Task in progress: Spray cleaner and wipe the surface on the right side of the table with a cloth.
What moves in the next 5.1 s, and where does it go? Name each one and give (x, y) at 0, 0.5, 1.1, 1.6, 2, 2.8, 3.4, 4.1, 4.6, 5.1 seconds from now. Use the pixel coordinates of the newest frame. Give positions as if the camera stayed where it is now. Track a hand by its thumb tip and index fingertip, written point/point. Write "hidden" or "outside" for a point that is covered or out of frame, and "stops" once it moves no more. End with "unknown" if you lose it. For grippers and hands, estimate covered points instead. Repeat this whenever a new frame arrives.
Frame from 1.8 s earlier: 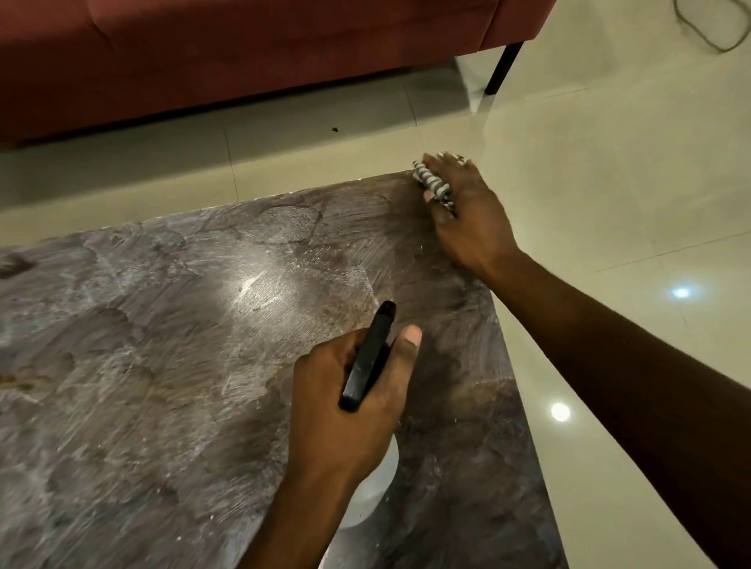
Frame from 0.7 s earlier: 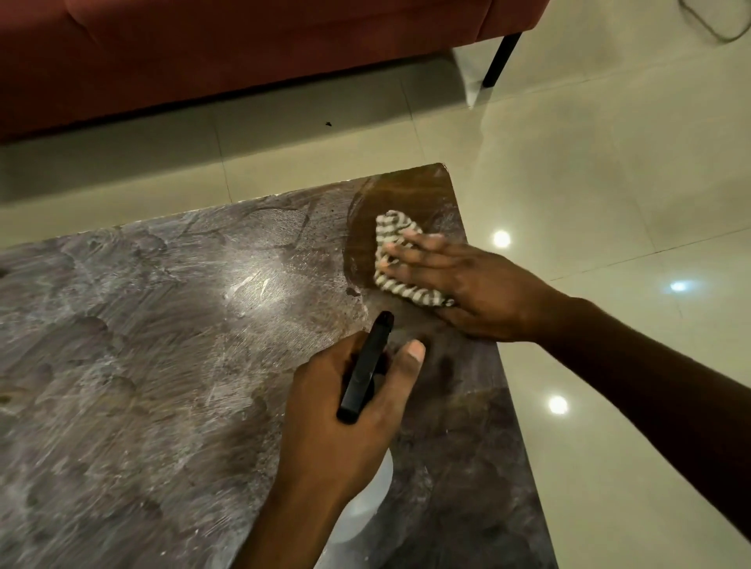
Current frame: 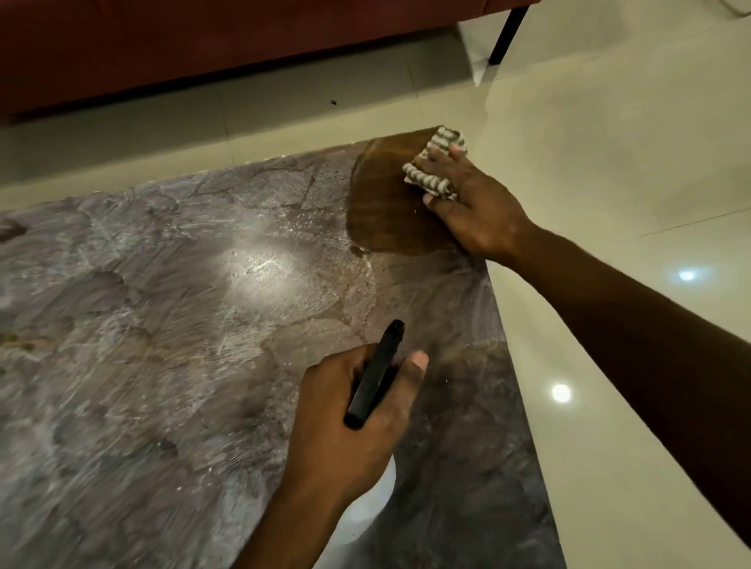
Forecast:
white spray bottle with black trigger head: (363, 401) (372, 479) (399, 519) (412, 568) outside outside outside outside outside outside
striped cleaning cloth: (434, 164) (442, 224) (403, 304) (427, 331) (431, 319) (477, 351) (478, 371) (455, 464) (496, 492) outside
left hand: (420, 357)/(388, 404) (436, 431)/(396, 477) (467, 476)/(425, 507) (476, 525)/(432, 561) outside outside outside outside outside outside
right hand: (426, 198)/(415, 156) (442, 269)/(421, 227) (433, 332)/(395, 296) (447, 368)/(411, 330) (429, 363)/(410, 316) (485, 388)/(457, 344) (484, 408)/(457, 360) (474, 527)/(431, 481) (491, 541)/(468, 479) outside/(482, 568)

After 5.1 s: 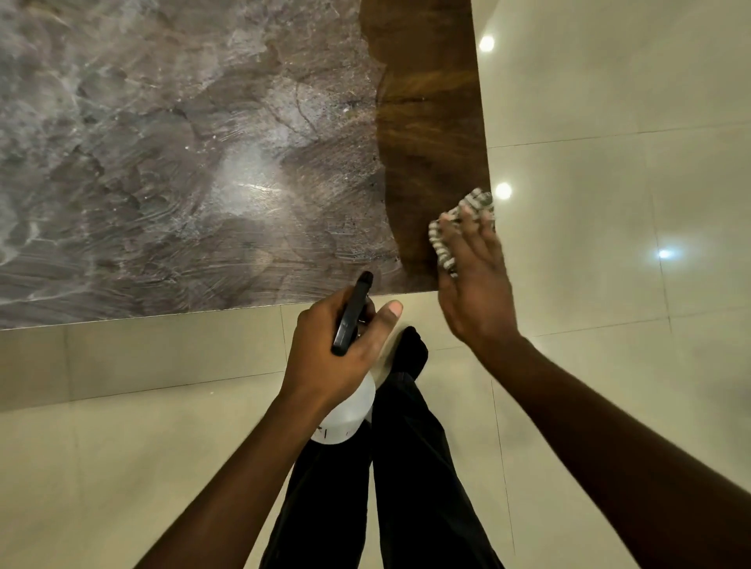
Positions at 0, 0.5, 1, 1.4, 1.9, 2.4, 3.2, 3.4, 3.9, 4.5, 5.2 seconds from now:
white spray bottle with black trigger head: (346, 332) (283, 292) (249, 282) (263, 268) (265, 185) (256, 146) (242, 39) (236, 18) outside outside outside
striped cleaning cloth: (459, 225) (423, 209) (429, 177) (335, 218) (316, 192) (300, 111) (321, 52) outside outside outside outside
left hand: (394, 297)/(372, 321) (330, 258)/(318, 283) (301, 249)/(290, 272) (305, 218)/(300, 255) (308, 133)/(307, 172) (303, 90)/(301, 132) outside/(289, 26) outside/(277, 21) outside outside outside/(176, 0)
right hand: (434, 276)/(430, 227) (405, 246)/(413, 202) (413, 214)/(415, 172) (375, 243)/(335, 202) (357, 230)/(309, 202) (334, 172)/(298, 131) (359, 76)/(321, 37) outside outside outside outside

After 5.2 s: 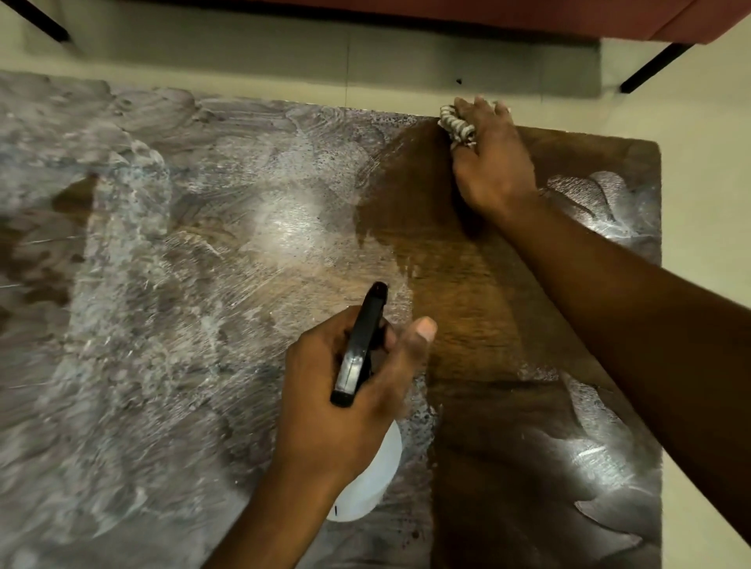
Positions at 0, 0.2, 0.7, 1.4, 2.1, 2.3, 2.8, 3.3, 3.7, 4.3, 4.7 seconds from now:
white spray bottle with black trigger head: (351, 373) (354, 394) (350, 440) outside outside outside outside outside outside outside outside
striped cleaning cloth: (466, 124) (374, 210) (492, 206) (405, 328) (385, 501) (527, 455) outside outside (388, 563) (383, 516) (339, 478)
left hand: (426, 328)/(399, 361) (419, 343)/(392, 390) (419, 396)/(383, 441) (409, 547)/outside outside outside outside outside outside outside outside
right hand: (453, 156)/(450, 99) (393, 271)/(354, 219) (472, 237)/(481, 185) (399, 397)/(381, 340) (420, 550)/(370, 502) (513, 498)/(517, 433) outside outside outside/(377, 539) (356, 559)/(376, 501) (351, 537)/(336, 471)

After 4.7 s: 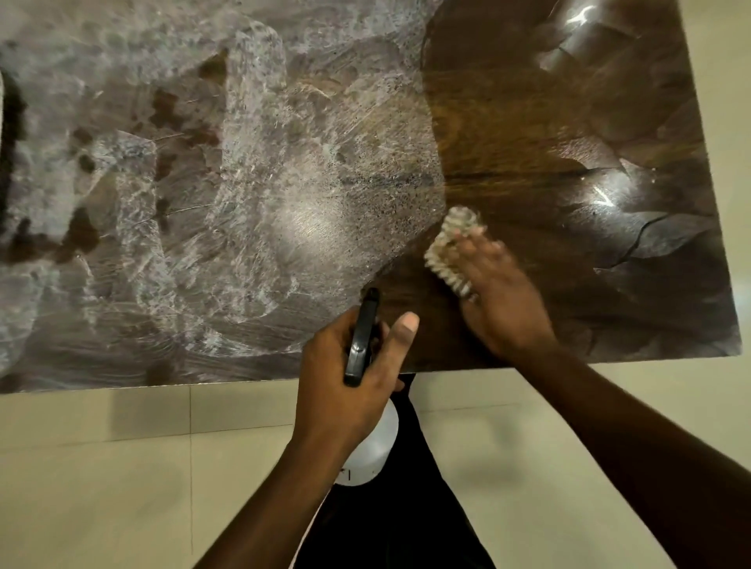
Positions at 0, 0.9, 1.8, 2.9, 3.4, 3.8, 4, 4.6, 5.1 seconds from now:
white spray bottle with black trigger head: (357, 359) (342, 279) (339, 182) (319, 74) (291, 68) (274, 90) (260, 100) (223, 147) (199, 190)
striped cleaning cloth: (453, 250) (392, 190) (415, 96) (346, 69) (305, 64) outside (301, 47) (324, 72) (304, 155)
left hand: (409, 316)/(392, 346) (387, 224)/(380, 271) (387, 127)/(379, 175) (361, 20)/(353, 77) (335, 17)/(333, 71) (316, 41)/(306, 94) (301, 51)/(293, 97) (269, 101)/(261, 144) (245, 152)/(231, 193)
right hand: (468, 298)/(449, 245) (378, 249)/(369, 202) (434, 135)/(407, 89) (381, 89)/(352, 56) (339, 102)/(297, 73) (344, 30)/outside (335, 70)/(296, 49) (351, 108)/(317, 67) (344, 178)/(298, 131)

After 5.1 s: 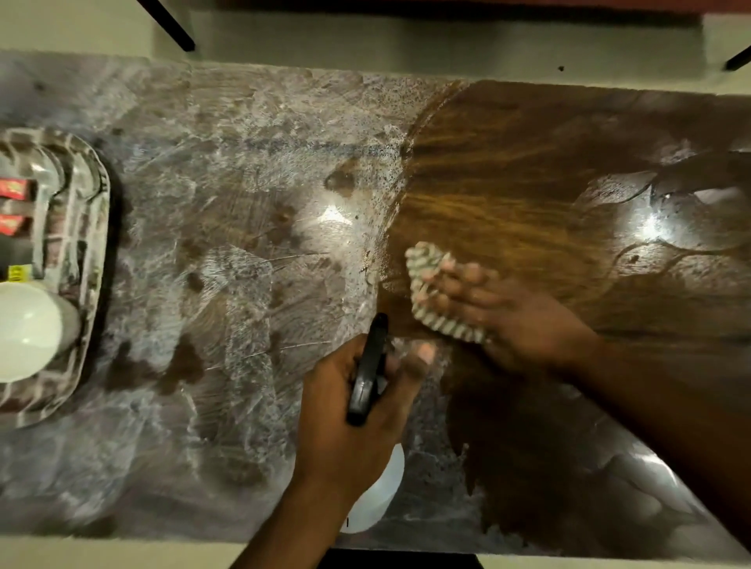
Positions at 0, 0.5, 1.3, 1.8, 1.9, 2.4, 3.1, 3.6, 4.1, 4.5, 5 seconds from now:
white spray bottle with black trigger head: (361, 395) (378, 552) outside outside outside outside outside outside (159, 498) (193, 440) (214, 350)
striped cleaning cloth: (437, 294) (406, 427) (505, 448) (529, 529) (541, 546) (403, 473) (422, 377) (291, 399) (261, 408) (347, 245) (409, 157)
left hand: (420, 357)/(392, 393) (444, 497)/(411, 554) outside outside outside outside outside (231, 517)/(220, 558) (233, 436)/(215, 492) (265, 383)/(256, 424) (282, 296)/(280, 332)
right hand: (478, 323)/(437, 272) (463, 467)/(404, 439) (477, 482)/(502, 430) (508, 566)/(528, 516) (504, 564)/(542, 524) (416, 522)/(408, 455) (407, 422)/(421, 359) (332, 428)/(304, 371) (285, 461)/(248, 428) (334, 298)/(339, 239) (392, 206)/(397, 152)

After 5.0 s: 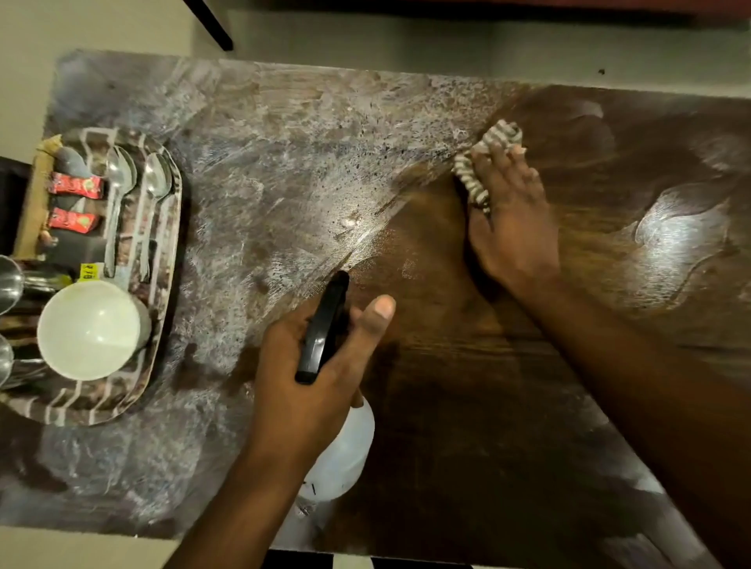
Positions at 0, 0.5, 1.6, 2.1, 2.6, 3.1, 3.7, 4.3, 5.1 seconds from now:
white spray bottle with black trigger head: (313, 354) (291, 298) (251, 216) (210, 228) (194, 259) (167, 347) (142, 486) outside outside
striped cleaning cloth: (485, 161) (437, 138) (287, 174) (243, 173) (233, 191) (220, 280) (217, 400) (177, 473) (344, 534)
left hand: (387, 302)/(371, 337) (357, 251)/(344, 294) (311, 172)/(300, 230) (270, 184)/(246, 244) (249, 215)/(228, 268) (224, 304)/(213, 339) (201, 448)/(201, 468) outside outside
right hand: (464, 211)/(470, 156) (449, 183)/(435, 127) (344, 203)/(300, 167) (284, 211)/(243, 187) (284, 214)/(237, 186) (268, 326)/(224, 302) (268, 450)/(231, 418) (208, 532)/(186, 490) outside/(341, 518)

